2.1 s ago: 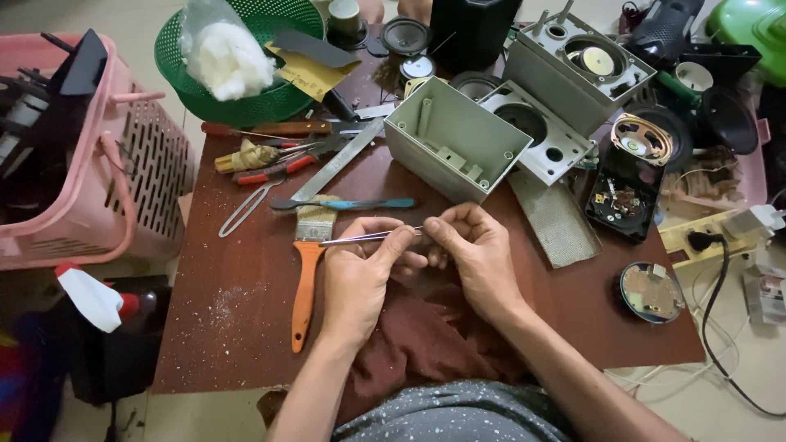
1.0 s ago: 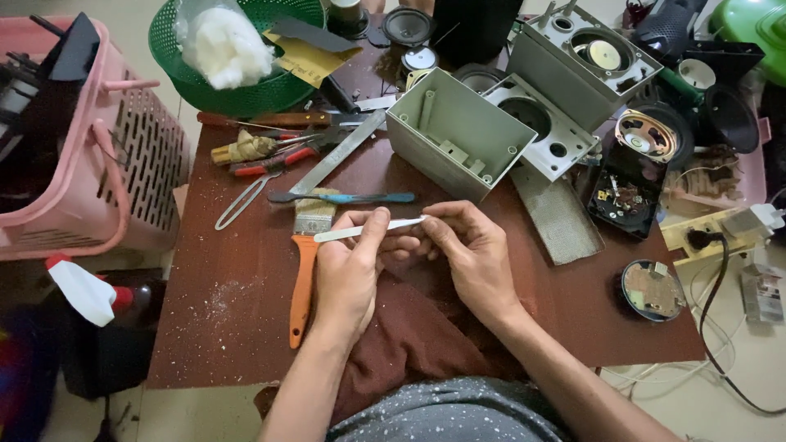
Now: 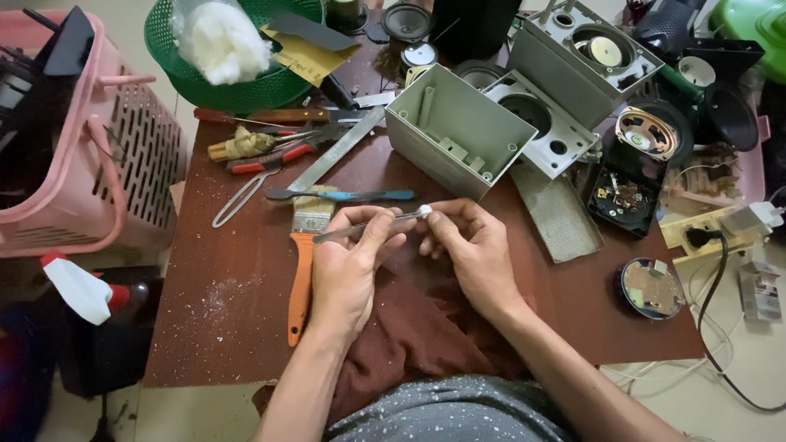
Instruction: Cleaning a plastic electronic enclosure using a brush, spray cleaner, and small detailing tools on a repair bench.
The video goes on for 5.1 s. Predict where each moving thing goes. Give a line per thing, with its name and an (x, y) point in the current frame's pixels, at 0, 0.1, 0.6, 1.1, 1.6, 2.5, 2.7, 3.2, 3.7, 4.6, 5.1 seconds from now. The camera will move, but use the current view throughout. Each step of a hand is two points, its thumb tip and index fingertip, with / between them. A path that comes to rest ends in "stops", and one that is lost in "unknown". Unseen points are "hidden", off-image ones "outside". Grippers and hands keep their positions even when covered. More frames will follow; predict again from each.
metal tweezers with cotton tip: (371, 225) (371, 224) (370, 225) (373, 228) (361, 195) hidden hidden hidden hidden hidden (434, 205)
open grey plastic enclosure: (459, 130) (459, 130) (459, 130) (458, 129) (433, 172) (429, 176) stops
left hand: (389, 211)/(385, 211) (391, 213)/(387, 213) (383, 210)/(369, 215) (393, 213)/(375, 224) (397, 185)/(379, 186) (404, 204)/(415, 183) (397, 198)/(402, 179) (396, 187)/(405, 180) (444, 227)/(452, 218) (426, 213)/(435, 201) (448, 211)/(442, 201)
right hand: (433, 215)/(426, 211) (431, 217)/(427, 210) (464, 211)/(468, 215) (451, 197)/(555, 127) (445, 234)/(514, 150) (452, 241)/(497, 156) (450, 240)/(496, 156) (451, 240)/(494, 156) (442, 235)/(495, 154) (448, 242)/(491, 157) (445, 235)/(491, 153)

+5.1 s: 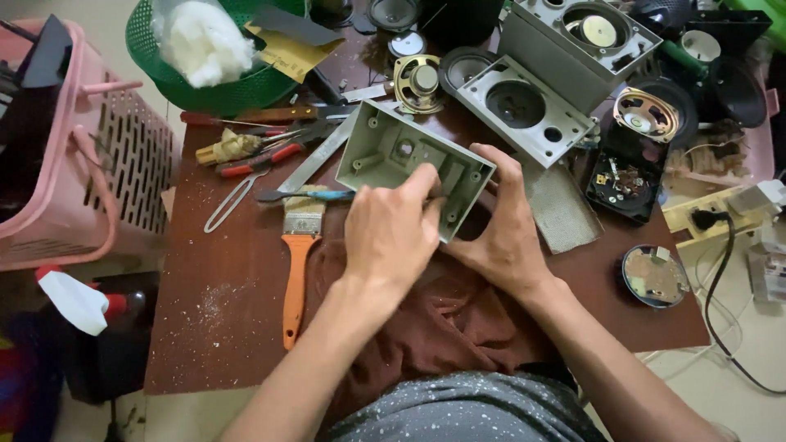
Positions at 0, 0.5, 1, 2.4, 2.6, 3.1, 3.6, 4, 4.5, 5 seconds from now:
metal tweezers with cotton tip: (427, 200) (392, 203) (353, 206) (364, 198) (368, 198) (380, 197) (392, 196) (395, 191) (389, 194) (402, 200)
open grey plastic enclosure: (416, 169) (417, 171) (413, 177) (412, 175) (409, 175) (411, 176) (413, 170) (415, 161) (433, 126) (433, 126)
left hand: (441, 206)/(435, 195) (387, 185)/(385, 176) (374, 207)/(370, 206) (396, 198)/(393, 194) (402, 210)/(403, 198) (374, 194)/(376, 184) (419, 185)/(415, 185) (419, 190)/(415, 184) (386, 186)/(377, 193) (393, 194)/(389, 198)
right hand: (439, 231)/(483, 144) (433, 235)/(479, 148) (433, 237)/(477, 150) (431, 236)/(474, 148) (431, 236)/(473, 149) (434, 241)/(474, 150) (438, 232)/(481, 142) (437, 225)/(486, 130) (446, 221)/(519, 149) (455, 190)/(460, 186)

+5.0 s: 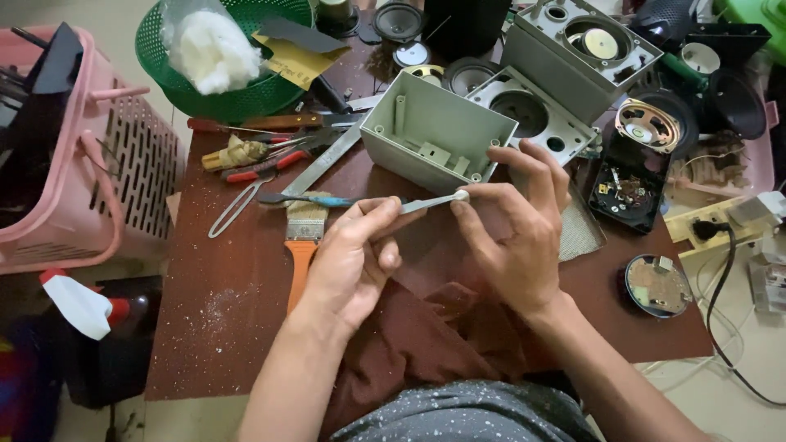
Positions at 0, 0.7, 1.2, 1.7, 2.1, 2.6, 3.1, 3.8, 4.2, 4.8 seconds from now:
metal tweezers with cotton tip: (405, 207) (397, 209) (388, 195) (375, 168) (379, 190) (379, 189) (378, 184) (381, 188) (380, 184) (385, 199)
open grey plastic enclosure: (438, 134) (438, 134) (438, 134) (434, 134) (401, 179) (402, 173) (403, 172) (404, 170) (398, 174) (401, 167)
left hand: (396, 202)/(392, 206) (392, 201)/(385, 205) (390, 193)/(377, 191) (408, 154)/(398, 159) (397, 180)/(393, 177) (396, 175)/(395, 172) (395, 175)/(396, 172) (400, 190)/(397, 185) (404, 184)/(400, 182) (424, 187)/(419, 186)
right hand: (458, 199)/(463, 194) (455, 195)/(455, 187) (461, 197)/(515, 136) (435, 188)/(529, 113) (401, 242)/(465, 155) (408, 231)/(475, 150) (411, 233)/(475, 152) (407, 232)/(475, 152) (401, 234)/(467, 151) (412, 231)/(477, 150)

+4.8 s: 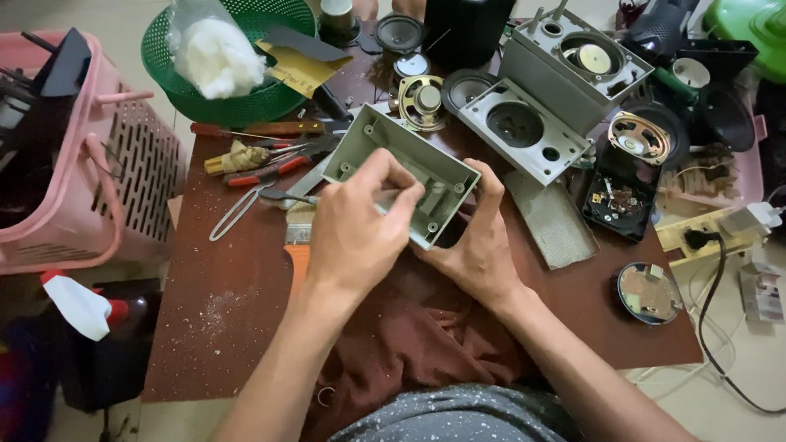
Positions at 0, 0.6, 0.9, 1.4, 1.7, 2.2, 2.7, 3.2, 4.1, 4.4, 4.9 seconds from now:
metal tweezers with cotton tip: (386, 206) (399, 208) (401, 208) (376, 188) (390, 188) (411, 188) (431, 187) hidden hidden hidden hidden
left hand: (423, 195)/(418, 194) (420, 210)/(415, 208) (420, 209)/(415, 205) (404, 185)/(399, 182) (413, 175)/(411, 166) (405, 169)/(408, 166) (450, 194)/(449, 186) (441, 196)/(444, 190) (425, 203)/(431, 203) (433, 194)/(432, 190) (433, 194)/(433, 194)
right hand: (410, 238)/(474, 160) (406, 237)/(471, 159) (405, 238)/(469, 159) (403, 240)/(464, 157) (404, 242)/(463, 163) (407, 238)/(469, 154) (410, 239)/(465, 164) (410, 237)/(460, 156) (420, 241)/(458, 160) stops

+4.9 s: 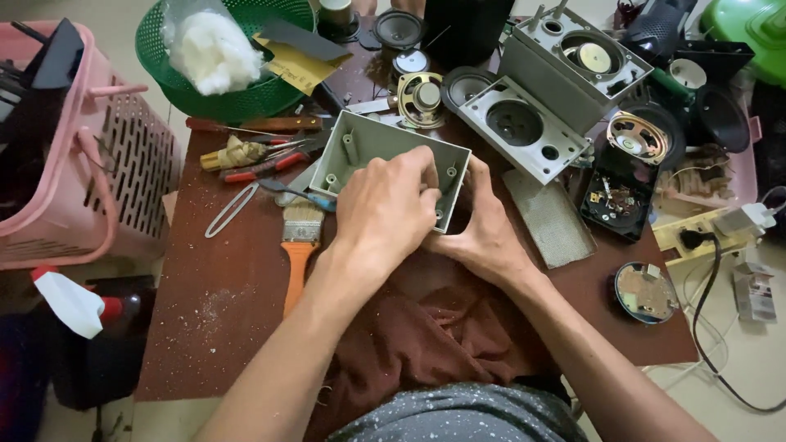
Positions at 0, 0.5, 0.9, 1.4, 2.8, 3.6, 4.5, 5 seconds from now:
metal tweezers with cotton tip: hidden hidden (380, 187) hidden (429, 216) (442, 204) (433, 196) (433, 199)
left hand: (432, 192)/(432, 191) (431, 186)/(437, 188) (418, 177)/(405, 187) (456, 186)/(449, 173) (463, 192)/(451, 197) (466, 182)/(454, 192) (461, 183)/(447, 190) (470, 178)/(455, 191)
right hand: (417, 237)/(452, 154) (409, 242)/(449, 161) (415, 229)/(458, 155) (422, 220)/(453, 161) (432, 213)/(457, 155) stops

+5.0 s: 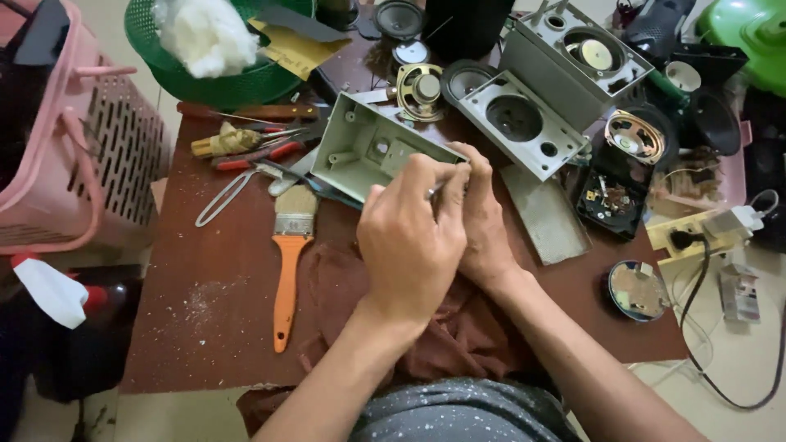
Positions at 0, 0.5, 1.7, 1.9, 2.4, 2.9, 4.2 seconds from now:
metal tweezers with cotton tip: (434, 192) (407, 188) (429, 177) (445, 165) hidden hidden hidden
left hand: (472, 171)/(457, 183) (448, 164)/(430, 175) (461, 167)/(441, 169) (471, 163)/(456, 154) (411, 205)/(412, 206) (427, 204)/(428, 225) (423, 210)/(424, 223)
right hand: (431, 207)/(460, 152) (412, 211)/(462, 139) (420, 211)/(455, 153) (421, 210)/(461, 153) (408, 225)/(459, 144) (404, 221)/(455, 145) (412, 201)/(453, 140)

